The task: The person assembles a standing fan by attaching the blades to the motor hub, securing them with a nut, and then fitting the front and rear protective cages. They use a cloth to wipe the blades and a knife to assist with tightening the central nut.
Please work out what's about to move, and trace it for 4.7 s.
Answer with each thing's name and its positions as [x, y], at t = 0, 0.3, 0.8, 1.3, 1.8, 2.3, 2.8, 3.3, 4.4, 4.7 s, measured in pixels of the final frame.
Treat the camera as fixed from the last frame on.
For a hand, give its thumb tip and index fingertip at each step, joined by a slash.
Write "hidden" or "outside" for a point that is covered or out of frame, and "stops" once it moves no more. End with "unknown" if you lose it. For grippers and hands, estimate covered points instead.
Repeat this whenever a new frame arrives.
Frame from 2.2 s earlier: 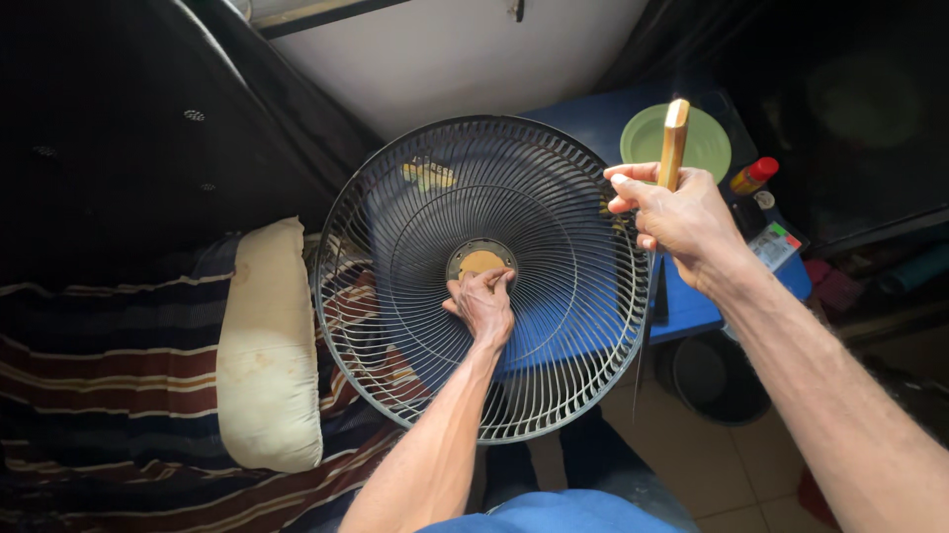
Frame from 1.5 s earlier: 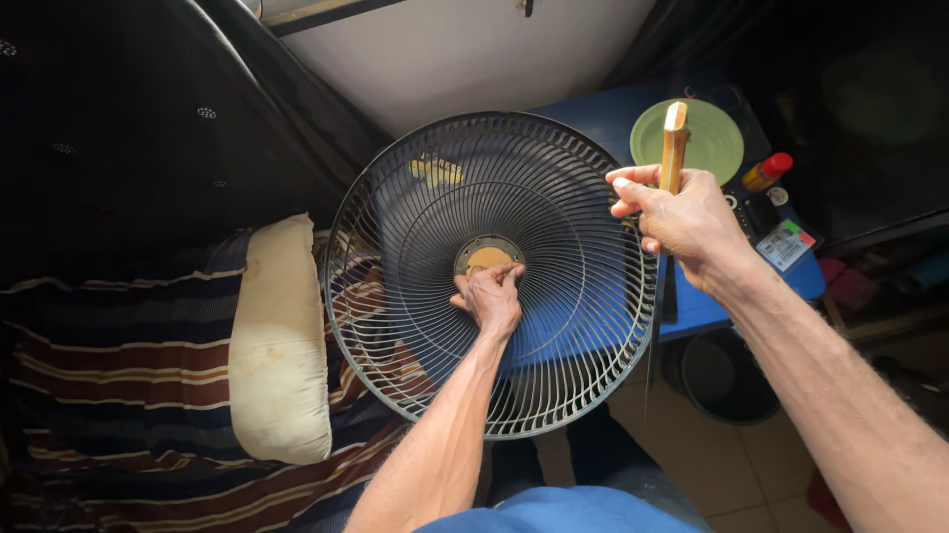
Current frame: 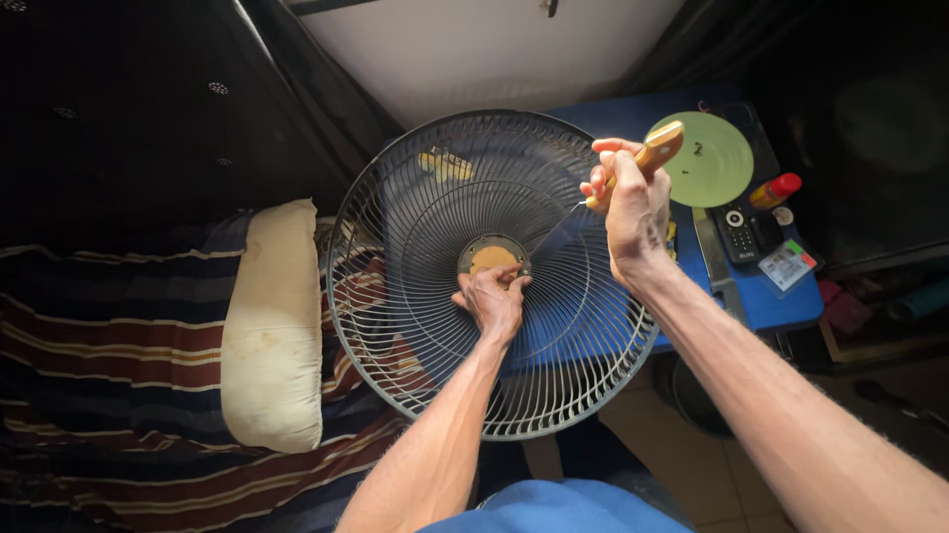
wooden-handled knife: [601, 192] [590, 189] [587, 193] [587, 196] [587, 192] [584, 198] [577, 200] [547, 195] [536, 230] [531, 224]
left hand: [528, 275]/[517, 268] [526, 270]/[519, 266] [526, 269]/[519, 265] [525, 267]/[514, 261] [526, 271]/[516, 266] [524, 271]/[512, 266] [539, 276]/[520, 252] [515, 230]/[524, 224] [559, 205]/[556, 207] [574, 200]/[563, 190]
right hand: [616, 155]/[596, 145] [601, 153]/[584, 146] [599, 156]/[579, 150] [597, 159]/[581, 146] [596, 154]/[579, 145] [594, 162]/[578, 153] [579, 166]/[562, 162] [518, 204]/[530, 159] [542, 191]/[529, 176] [529, 200]/[554, 168]

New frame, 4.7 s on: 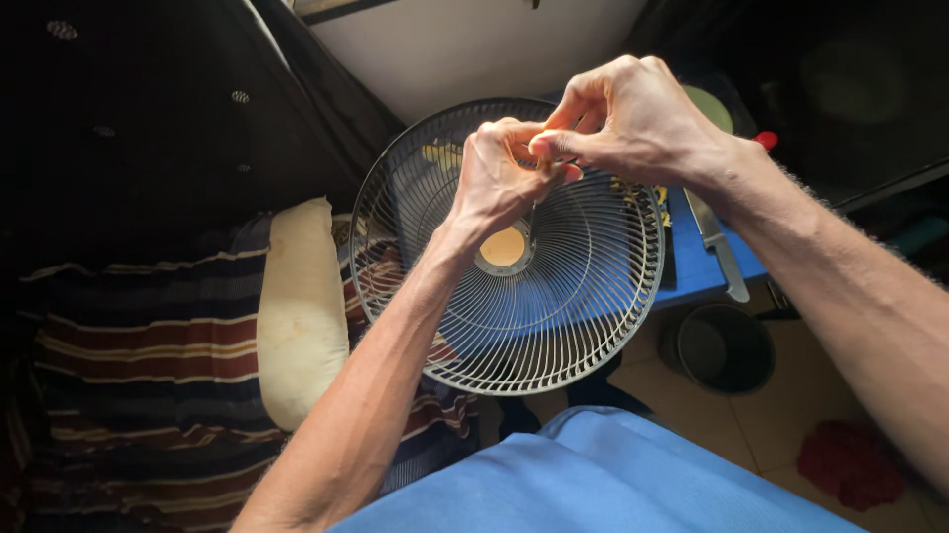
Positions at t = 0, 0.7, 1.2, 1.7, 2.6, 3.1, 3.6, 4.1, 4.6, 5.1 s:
wooden-handled knife: [541, 178] [545, 177] [543, 178] [541, 175] [553, 169] [560, 172] [560, 179] [563, 184] [552, 183] [549, 176]
left hand: [577, 152]/[565, 148] [557, 161]/[550, 122] [569, 161]/[531, 95] [556, 161]/[545, 101] [582, 149]/[556, 92] [576, 147]/[564, 91] [581, 154]/[561, 90] [580, 158]/[546, 94] [584, 163]/[564, 95] [566, 159]/[536, 85]
right hand: [540, 152]/[557, 126] [548, 150]/[572, 138] [545, 145]/[573, 127] [561, 136]/[558, 126] [544, 140]/[578, 119] [561, 135]/[598, 136] [569, 147]/[564, 128] [560, 161]/[566, 147] [550, 148]/[591, 152] [559, 158]/[544, 123]

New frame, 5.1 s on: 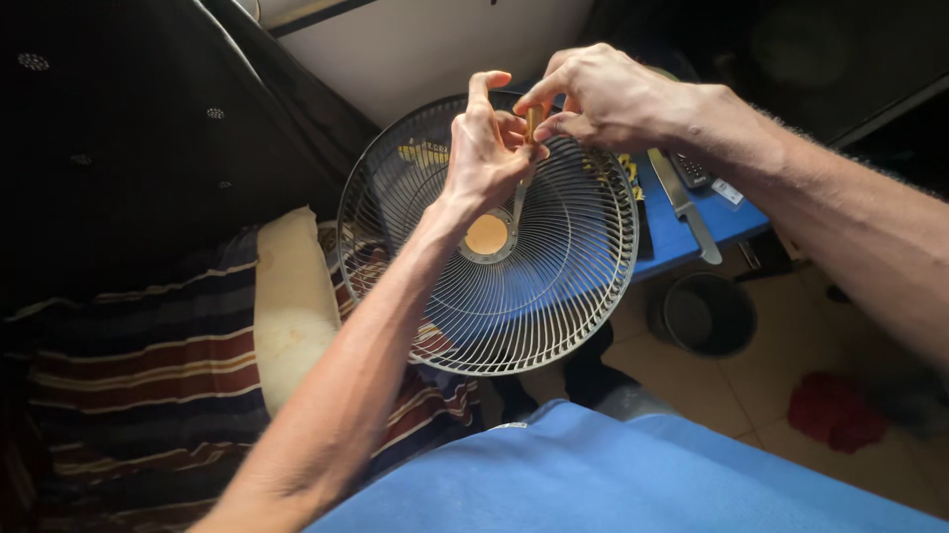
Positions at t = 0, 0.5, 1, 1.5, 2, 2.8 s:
wooden-handled knife: [528, 160] [534, 159] [546, 179] [544, 176] [541, 174] [543, 198]
left hand: [543, 143]/[510, 76] [541, 138]/[527, 99] [556, 147]/[539, 145] [510, 238]/[497, 188] [517, 304]/[501, 243] [508, 294]/[498, 242]
right hand: [536, 141]/[520, 111] [546, 142]/[558, 122] [540, 142]/[587, 143] [552, 172]/[566, 143] [551, 181]/[562, 157] [560, 208]/[568, 192]

